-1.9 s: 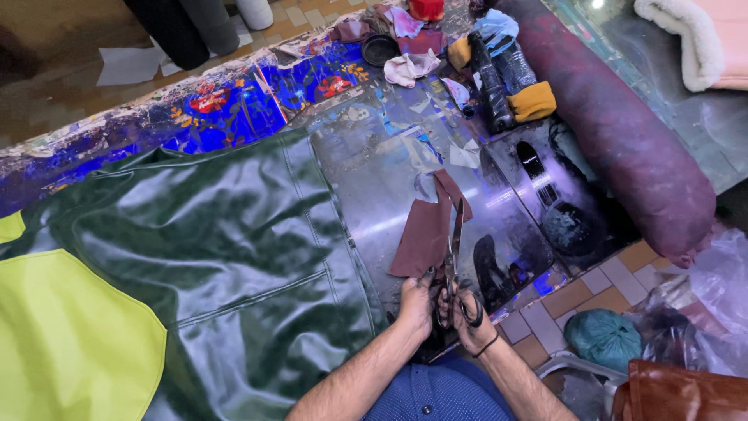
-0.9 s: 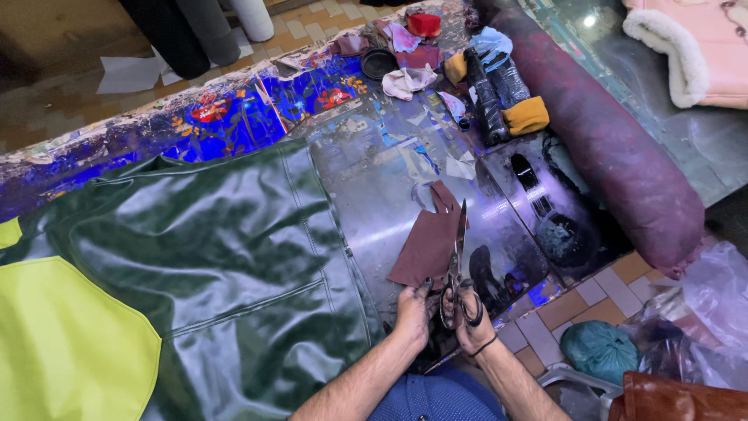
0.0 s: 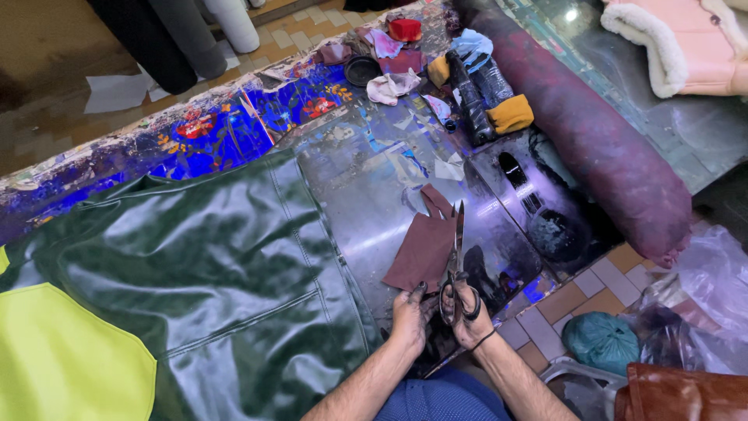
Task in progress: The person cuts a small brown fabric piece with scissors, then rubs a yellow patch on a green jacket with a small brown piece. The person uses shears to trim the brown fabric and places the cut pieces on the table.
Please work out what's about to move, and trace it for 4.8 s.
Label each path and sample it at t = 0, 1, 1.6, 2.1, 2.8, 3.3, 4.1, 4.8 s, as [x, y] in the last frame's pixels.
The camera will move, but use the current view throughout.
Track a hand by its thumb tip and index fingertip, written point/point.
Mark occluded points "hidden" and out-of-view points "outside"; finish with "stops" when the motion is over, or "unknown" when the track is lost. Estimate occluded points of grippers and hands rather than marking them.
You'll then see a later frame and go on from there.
large metal shears with black handles: [456, 267] [460, 254] [462, 252] [469, 252] [419, 299] [401, 313] [523, 168] [505, 117]
left hand: [422, 283]/[424, 285] [421, 285]/[425, 280] [420, 286]/[425, 281] [415, 288]/[419, 287] [426, 303]/[426, 295] [408, 311]/[402, 292] [419, 306]/[417, 279] [419, 304]/[418, 281]
right hand: [461, 269]/[445, 287] [469, 262]/[453, 274] [473, 260]/[453, 273] [469, 267]/[457, 276] [430, 345]/[445, 329] [429, 356]/[422, 335] [533, 202]/[539, 186] [515, 135]/[520, 125]

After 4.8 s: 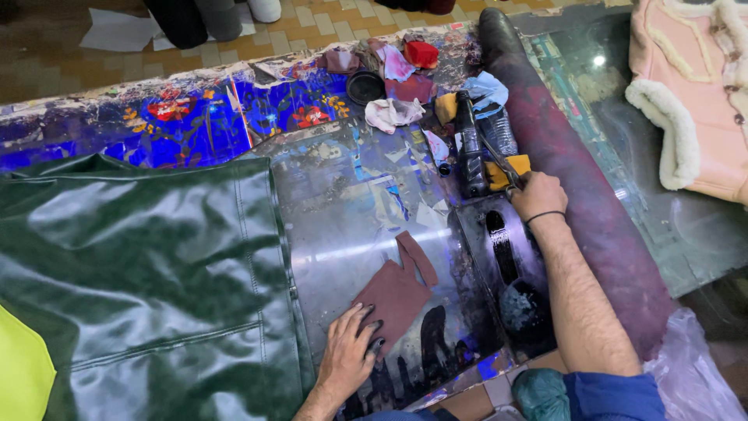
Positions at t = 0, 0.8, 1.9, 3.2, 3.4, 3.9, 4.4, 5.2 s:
large metal shears with black handles: [505, 168] [501, 170] [509, 152] [496, 155] [495, 155] [514, 149] [468, 173] [417, 162]
small brown fabric square: [392, 302] [392, 302] [392, 302] [392, 302] [392, 302] [392, 302] [392, 302] [359, 303]
left hand: [370, 349]/[375, 324] [373, 351]/[378, 326] [373, 350]/[380, 326] [375, 352]/[380, 328] [375, 352]/[381, 328] [376, 351]/[381, 329] [375, 349]/[380, 325] [354, 336]/[342, 314]
right hand: [511, 190]/[519, 181] [507, 190]/[511, 174] [520, 167]/[522, 156] [499, 175]/[502, 167] [500, 176]/[499, 163] [527, 166]/[532, 150] [481, 191]/[490, 183] [407, 267]/[419, 236]

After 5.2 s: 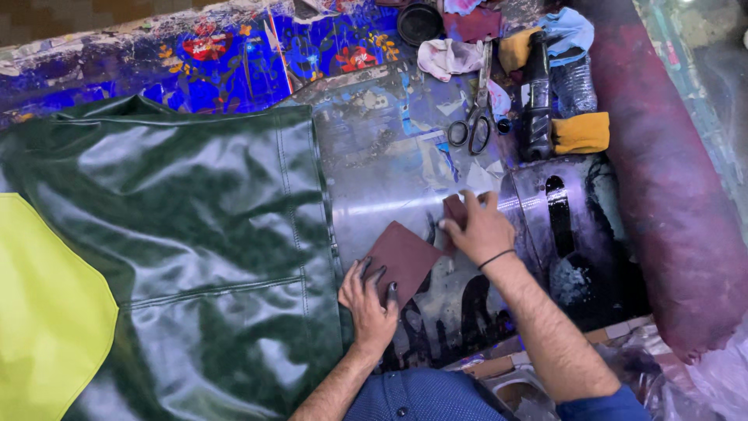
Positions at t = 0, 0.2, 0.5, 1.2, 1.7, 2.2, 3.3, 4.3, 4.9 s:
small brown fabric square: [401, 262] [399, 265] [402, 268] [411, 281] [458, 271] [457, 284] [399, 284] [417, 320] [418, 331]
forked brown fabric strip: [453, 219] [454, 227] [472, 99] stops
brown fabric rectangle: hidden hidden hidden hidden [404, 292] [470, 164] [507, 102] stops
left hand: [391, 292]/[381, 271] [376, 283]/[363, 261] [377, 266]/[364, 240] [406, 292]/[403, 285] [389, 285]/[391, 274] [451, 152]/[463, 136] [387, 275]/[394, 270] [402, 318]/[409, 302] [384, 320]/[407, 313]
right hand: [450, 227]/[466, 195] [454, 211]/[446, 201] [447, 201]/[452, 174] [416, 297]/[416, 288] [485, 270]/[482, 264] [465, 279]/[466, 275] [426, 287]/[435, 274] [445, 322]/[434, 305] [463, 334]/[451, 331]

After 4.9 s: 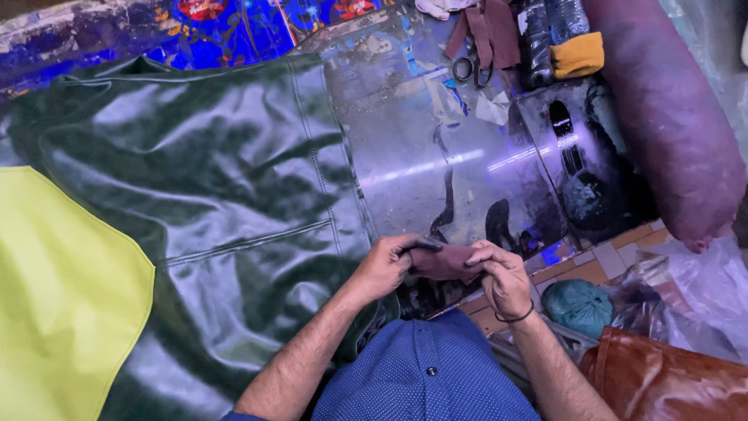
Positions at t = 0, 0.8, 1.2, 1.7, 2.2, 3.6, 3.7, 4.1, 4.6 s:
small brown fabric square: [445, 262] [437, 242] [436, 241] [444, 245] [447, 244] [448, 235] [446, 236] [442, 238] [430, 231]
left hand: [410, 258]/[432, 248] [416, 231]/[418, 207] [412, 226]/[415, 210] [432, 237]/[428, 212] [428, 239]/[425, 204] [429, 250]/[433, 231] [427, 247]/[424, 220] [422, 238]/[419, 222] [415, 240]/[427, 217]
right hand: [485, 264]/[474, 262] [488, 225]/[490, 205] [460, 244]/[467, 238] [467, 246]/[471, 241] [468, 245]/[472, 240] [459, 255]/[459, 239] [457, 256]/[458, 240] [444, 264]/[447, 245] [430, 275]/[430, 245]

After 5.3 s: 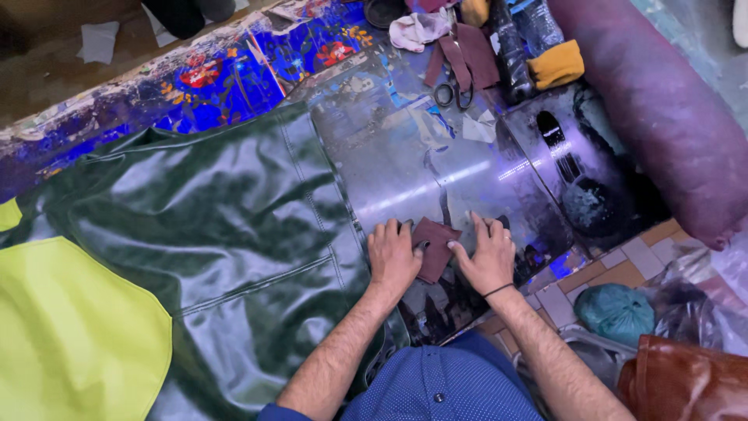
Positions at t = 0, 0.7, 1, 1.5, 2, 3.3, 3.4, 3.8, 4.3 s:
small brown fabric square: [434, 248] [454, 280] [455, 287] [460, 303] [459, 301] [447, 286] [447, 287] [448, 302] [443, 300]
left hand: [418, 250]/[408, 224] [447, 291]/[439, 245] [433, 292]/[417, 246] [425, 307]/[440, 299] [444, 320]/[448, 303] [427, 310]/[434, 287] [428, 310]/[433, 288] [436, 311]/[430, 289] [428, 315]/[434, 289]
right hand: [455, 248]/[472, 219] [480, 282]/[455, 273] [475, 286]/[464, 270] [494, 303]/[476, 300] [478, 291]/[475, 283] [459, 302]/[455, 287] [460, 302]/[458, 287] [459, 303]/[458, 282] [455, 307]/[448, 291]

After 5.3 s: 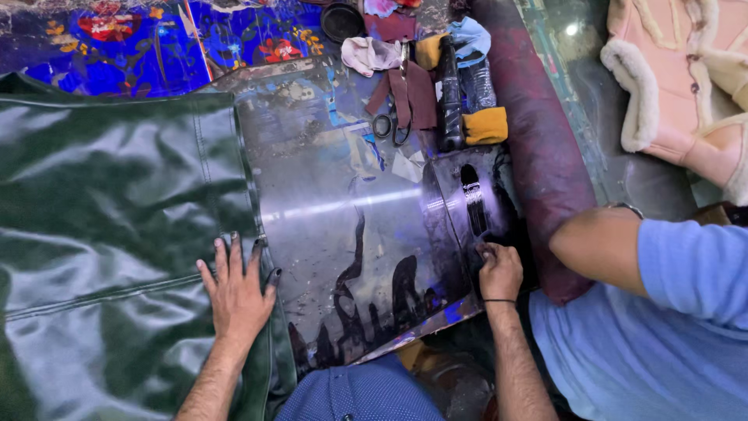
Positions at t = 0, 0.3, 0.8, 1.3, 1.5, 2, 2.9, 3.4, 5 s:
small brown fabric square: [482, 249] [483, 187] [475, 180] [472, 180] [473, 181] [495, 217] [482, 246] [494, 241] [482, 239]
left hand: [274, 286]/[257, 246] [272, 282]/[254, 247] [275, 279]/[255, 250] [275, 285]/[256, 251] [274, 283]/[256, 249] [272, 284]/[254, 250] [271, 284]/[254, 250] [271, 281]/[247, 249] [285, 323]/[279, 286]
right hand: [491, 252]/[489, 244] [491, 187]/[488, 179] [482, 180]/[476, 175] [477, 182]/[474, 175] [477, 185]/[475, 178] [503, 217]/[495, 205] [494, 251]/[486, 248] [507, 244]/[497, 236] [495, 240]/[490, 232]

